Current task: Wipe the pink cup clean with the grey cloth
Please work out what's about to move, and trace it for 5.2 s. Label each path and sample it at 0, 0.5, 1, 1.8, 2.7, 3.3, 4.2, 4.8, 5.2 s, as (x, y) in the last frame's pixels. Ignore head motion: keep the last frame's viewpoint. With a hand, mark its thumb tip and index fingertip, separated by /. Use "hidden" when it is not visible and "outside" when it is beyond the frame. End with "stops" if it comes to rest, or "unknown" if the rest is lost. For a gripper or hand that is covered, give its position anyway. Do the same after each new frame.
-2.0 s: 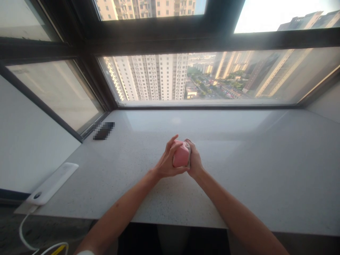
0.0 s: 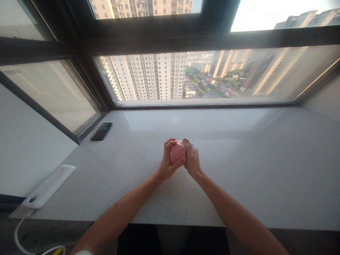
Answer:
pink cup: (177, 153) (176, 154) (179, 153) (176, 155) (176, 154) (175, 153) (171, 150) (173, 153) (172, 152)
left hand: (182, 157)/(174, 142) (177, 153)/(172, 136) (187, 163)/(177, 144) (174, 150)/(177, 144) (182, 167)/(180, 154) (175, 149)/(176, 140) (175, 151)/(169, 136) (175, 150)/(173, 139) (176, 151)/(173, 140)
right hand: (185, 141)/(184, 154) (185, 141)/(185, 153) (185, 139)/(186, 152) (182, 148)/(188, 162) (184, 137)/(181, 145) (185, 140)/(183, 152) (175, 154)/(176, 146) (173, 155)/(180, 157) (174, 155)/(177, 156)

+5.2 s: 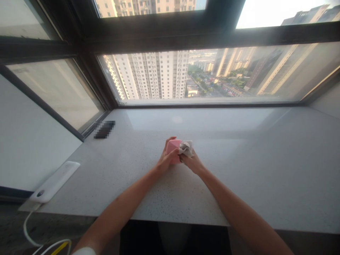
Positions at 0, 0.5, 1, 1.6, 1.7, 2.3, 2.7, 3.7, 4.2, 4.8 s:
left hand: (178, 150)/(175, 138) (172, 145)/(176, 136) (180, 153)/(174, 135) (175, 146)/(175, 137) (176, 147)/(175, 137) (179, 151)/(173, 133) (178, 149)/(174, 136) (176, 148)/(173, 134) (177, 149)/(176, 137) (173, 147)/(178, 139)
right hand: (176, 153)/(179, 154) (177, 154)/(181, 157) (178, 151)/(181, 150) (175, 153)/(181, 156) (178, 148)/(181, 152) (179, 145)/(182, 147) (175, 153)/(183, 155) (178, 148)/(182, 151) (178, 149)/(182, 154) (175, 152)/(181, 157)

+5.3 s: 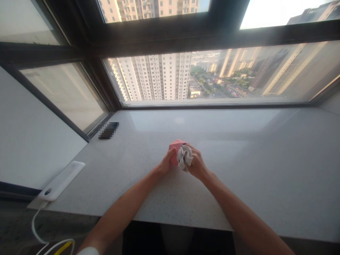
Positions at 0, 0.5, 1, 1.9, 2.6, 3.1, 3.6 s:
grey cloth: (184, 157) (192, 151) (185, 156) (186, 154) (189, 151) (193, 148) (193, 148)
left hand: (175, 147)/(184, 143) (181, 152)/(177, 136) (177, 148)/(178, 137) (177, 148)/(177, 137) (176, 148)/(178, 138) (183, 154)/(176, 136) (182, 153)/(176, 136)
right hand: (179, 156)/(186, 163) (181, 153)/(187, 155) (179, 156)/(186, 160) (179, 156)/(186, 158) (181, 154)/(185, 157) stops

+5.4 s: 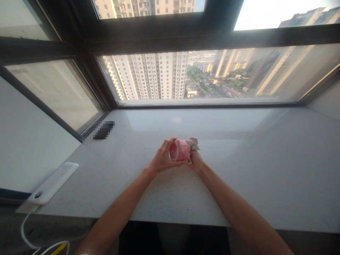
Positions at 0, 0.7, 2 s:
pink cup: (180, 151) (180, 152) (172, 157)
grey cloth: (193, 147) (193, 147) (189, 170)
left hand: (184, 165)/(177, 138) (182, 169)/(180, 141) (167, 146)/(180, 151)
right hand: (181, 147)/(181, 149) (181, 149)/(182, 147) (190, 157)/(195, 163)

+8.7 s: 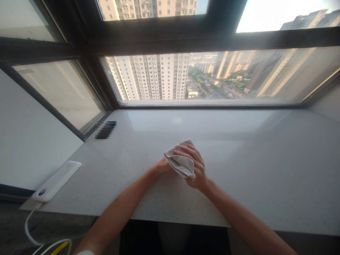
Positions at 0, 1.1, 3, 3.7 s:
grey cloth: (181, 159) (193, 146) (182, 160) (183, 151)
right hand: (184, 174)/(175, 158) (189, 153)/(184, 146) (182, 146)/(177, 145) (183, 153)/(180, 149)

